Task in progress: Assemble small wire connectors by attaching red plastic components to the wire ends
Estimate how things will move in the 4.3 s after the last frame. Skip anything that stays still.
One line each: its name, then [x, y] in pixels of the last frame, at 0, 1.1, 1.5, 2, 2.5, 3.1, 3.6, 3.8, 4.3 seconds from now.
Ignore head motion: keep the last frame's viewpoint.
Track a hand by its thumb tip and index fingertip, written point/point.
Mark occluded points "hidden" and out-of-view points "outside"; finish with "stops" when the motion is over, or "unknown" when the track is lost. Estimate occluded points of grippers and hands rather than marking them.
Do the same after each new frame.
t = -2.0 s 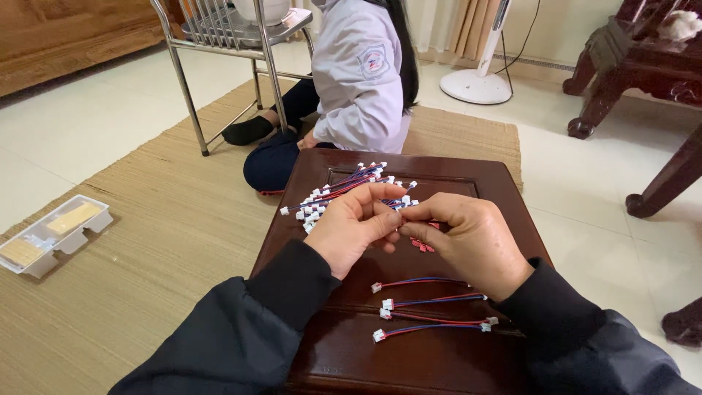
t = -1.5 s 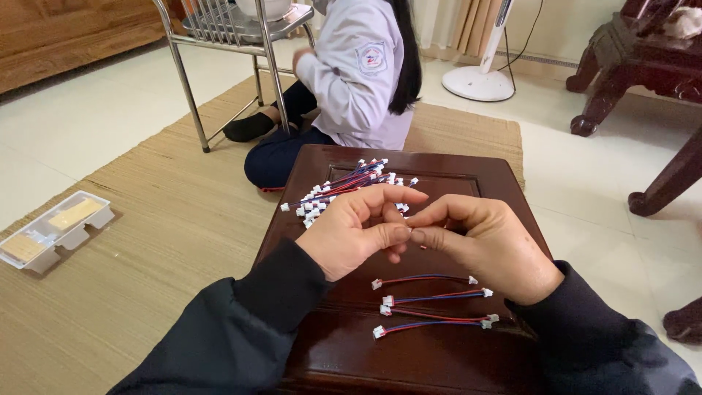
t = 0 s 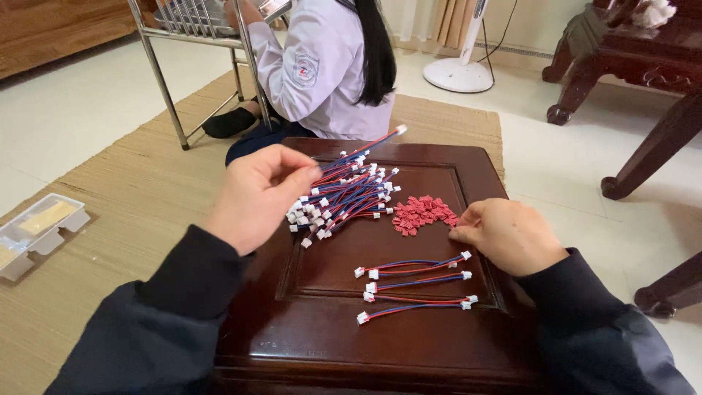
red-blue wire with white connectors: [362, 149] [435, 185] [432, 186] [428, 193] [405, 188] [402, 187] [393, 191] stops
small red plastic clip: [452, 224] [437, 211] [437, 206] [420, 205] [405, 192] [394, 191] stops
left hand: [317, 176]/[321, 171] [387, 181]/[393, 181] [389, 185]/[393, 181] [385, 188]/[395, 183] [384, 187]/[392, 180] [382, 187]/[389, 183] [390, 187]/[387, 172] [388, 188]/[385, 173] [386, 186]/[388, 195]
right hand: [457, 235]/[464, 234] [440, 223]/[435, 200] [441, 217]/[439, 202] [440, 225]/[424, 213] [414, 207]/[408, 198] [409, 199]/[410, 187] [388, 204]/[391, 187] [391, 202]/[396, 186] [387, 203]/[392, 191]

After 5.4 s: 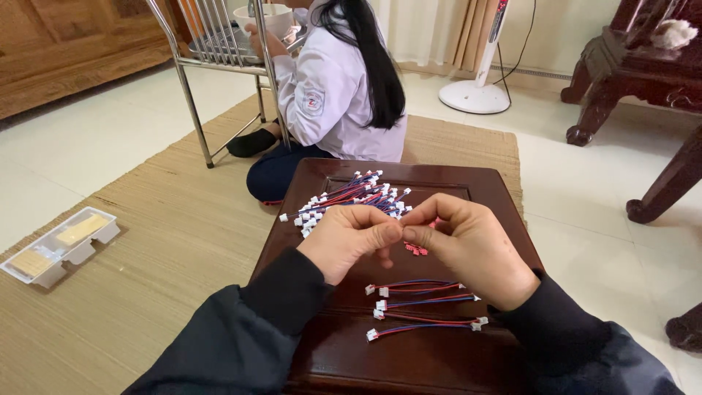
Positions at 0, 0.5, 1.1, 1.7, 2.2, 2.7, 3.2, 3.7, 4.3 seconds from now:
red-blue wire with white connectors: [404, 225] [433, 296] stops
red-blue wire with white connectors: hidden hidden [360, 209] [353, 187] [352, 182] [395, 182] [426, 217] [418, 223] [414, 228]
small red plastic clip: hidden hidden hidden [451, 236] [440, 219] [426, 214] [415, 216] [415, 223] [411, 230]
left hand: [399, 227]/[400, 226] [326, 236]/[321, 224] [338, 221]/[329, 223] [320, 193]/[319, 192] [336, 165]/[335, 172] [358, 171]/[360, 171] [406, 205]/[402, 200] [412, 215]/[406, 206] [410, 223]/[406, 201]
right hand: [400, 235]/[402, 223] [412, 263]/[407, 264] [465, 238]/[469, 245] [454, 244]/[461, 244] [443, 229]/[443, 219] [427, 231]/[424, 212] [414, 226]/[417, 214] [411, 235]/[414, 220] [413, 239]/[408, 233]

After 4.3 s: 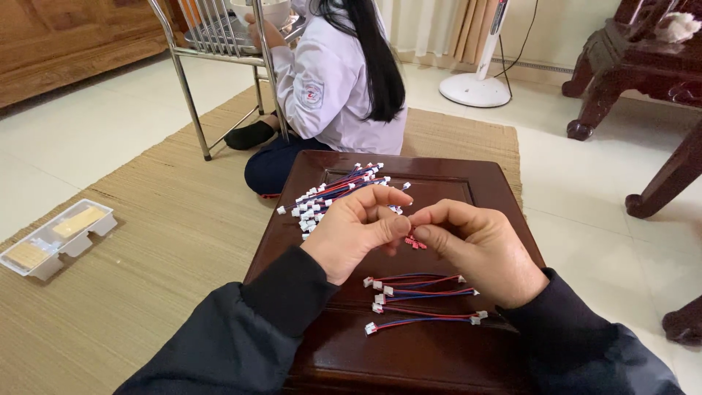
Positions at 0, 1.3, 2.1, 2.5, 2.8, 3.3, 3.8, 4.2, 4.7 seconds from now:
red-blue wire with white connectors: [415, 225] [432, 278] stops
red-blue wire with white connectors: hidden hidden [355, 184] [354, 168] [352, 178] [386, 186] [417, 216] [432, 225] [438, 230]
small red plastic clip: hidden hidden [455, 236] [450, 230] [445, 225] [437, 216] [423, 216] [411, 220] [412, 228]
left hand: [411, 220]/[406, 197] [327, 203]/[322, 201] [332, 197]/[335, 190] [334, 164]/[334, 158] [334, 180]/[337, 176] [355, 176]/[362, 171] [385, 207]/[394, 201] [399, 218]/[401, 205] [405, 224]/[404, 205]
right hand: [414, 236]/[409, 230] [439, 225]/[435, 223] [466, 240]/[471, 237] [461, 245]/[466, 242] [458, 242]/[465, 244] [443, 225]/[445, 220] [425, 224]/[428, 213] [416, 232]/[416, 218] [405, 239]/[405, 211]

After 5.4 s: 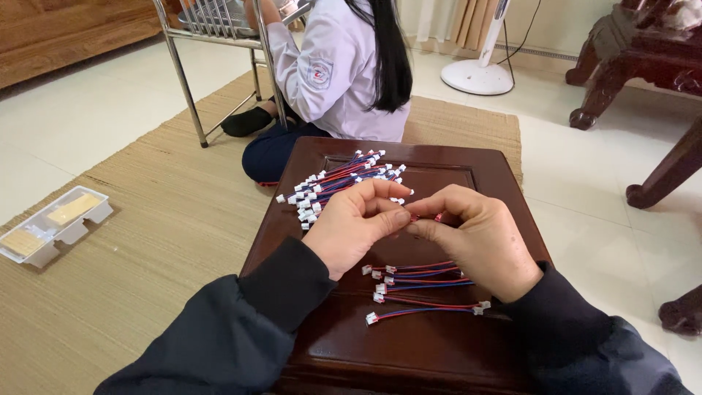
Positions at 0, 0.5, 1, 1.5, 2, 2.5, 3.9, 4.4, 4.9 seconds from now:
red-blue wire with white connectors: [428, 218] [424, 221] [417, 224] [433, 256] stops
red-blue wire with white connectors: hidden hidden hidden hidden hidden [348, 208] [417, 182] [406, 178] [439, 179]
small red plastic clip: hidden hidden hidden hidden hidden hidden [469, 223] [467, 214] [432, 199]
left hand: [409, 216]/[407, 193] [404, 216]/[405, 188] [406, 229]/[413, 197] [351, 213]/[350, 198] [328, 226]/[321, 212] [316, 240]/[320, 227] [375, 176]/[384, 171] [379, 179]/[385, 175] [381, 187]/[393, 182]
right hand: [410, 232]/[410, 213] [405, 233]/[404, 217] [409, 234]/[406, 223] [414, 247]/[402, 240] [483, 207]/[478, 199] [471, 229]/[486, 234] [478, 229]/[481, 228] [475, 213]/[475, 218] [444, 203]/[431, 192]

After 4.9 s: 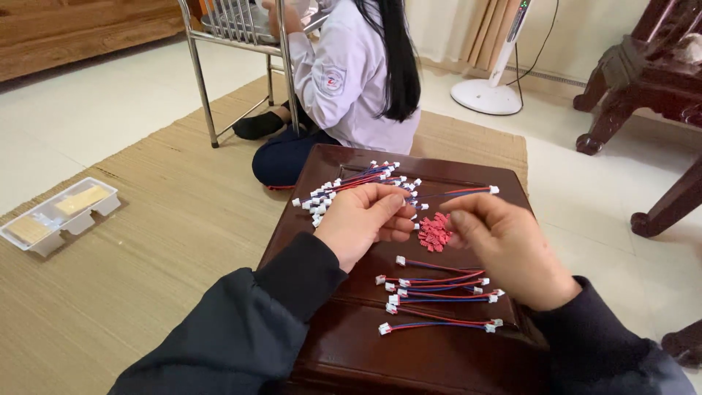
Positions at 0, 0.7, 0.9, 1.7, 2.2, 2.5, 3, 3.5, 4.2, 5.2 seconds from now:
red-blue wire with white connectors: [452, 193] [438, 218] [435, 221] [439, 220] [456, 222] [455, 224] [453, 225] [458, 230] [447, 230] [442, 278]
small red plastic clip: [445, 213] [421, 215] [418, 218] [424, 216] [428, 215] [428, 217] hidden hidden hidden hidden
left hand: [395, 197]/[406, 193] [407, 209]/[410, 194] [408, 213]/[412, 197] [413, 211]/[415, 220] [414, 213]/[416, 220] [416, 215]/[417, 224] [412, 216]/[414, 223] [415, 219]/[417, 226] [390, 225]/[397, 223] [349, 226]/[346, 227]
right hand: [457, 217]/[444, 206] [427, 222]/[428, 213] [426, 227]/[425, 217] [427, 227]/[426, 219] [430, 227]/[434, 222] [431, 228]/[431, 223] [432, 229]/[427, 223] [434, 232]/[427, 227] [429, 232]/[423, 225] [468, 232]/[463, 228]

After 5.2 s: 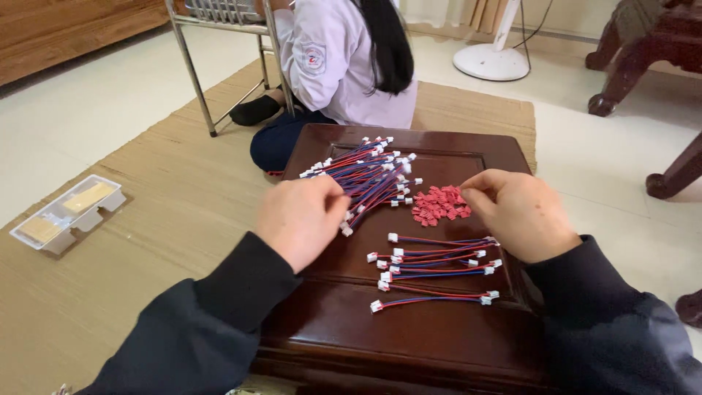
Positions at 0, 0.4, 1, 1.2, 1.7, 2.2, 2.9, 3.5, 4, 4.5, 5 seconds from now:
red-blue wire with white connectors: [376, 187] [415, 118] [421, 165] [423, 173] [422, 177] [426, 184] [422, 190] [413, 196] [408, 199] [445, 239] [445, 239]
small red plastic clip: hidden hidden [467, 205] [468, 197] [429, 186] [405, 181] [404, 188] [400, 197] hidden hidden hidden
left hand: [341, 202]/[339, 203] [373, 163]/[372, 148] [394, 171]/[395, 166] [389, 166]/[394, 162] [391, 176]/[399, 167] [397, 181]/[397, 164] [400, 185]/[397, 165] [397, 193]/[396, 165] [396, 200]/[400, 171] [357, 242]/[345, 216] [325, 188]/[327, 192]
right hand: [468, 199]/[462, 196] [482, 209]/[478, 203] [471, 210]/[477, 209] [470, 201]/[476, 200] [433, 205]/[427, 179] [409, 191]/[404, 182] [404, 196]/[402, 184] [408, 204]/[400, 194] [402, 206]/[403, 195] [435, 198]/[430, 203] [476, 201]/[476, 197]

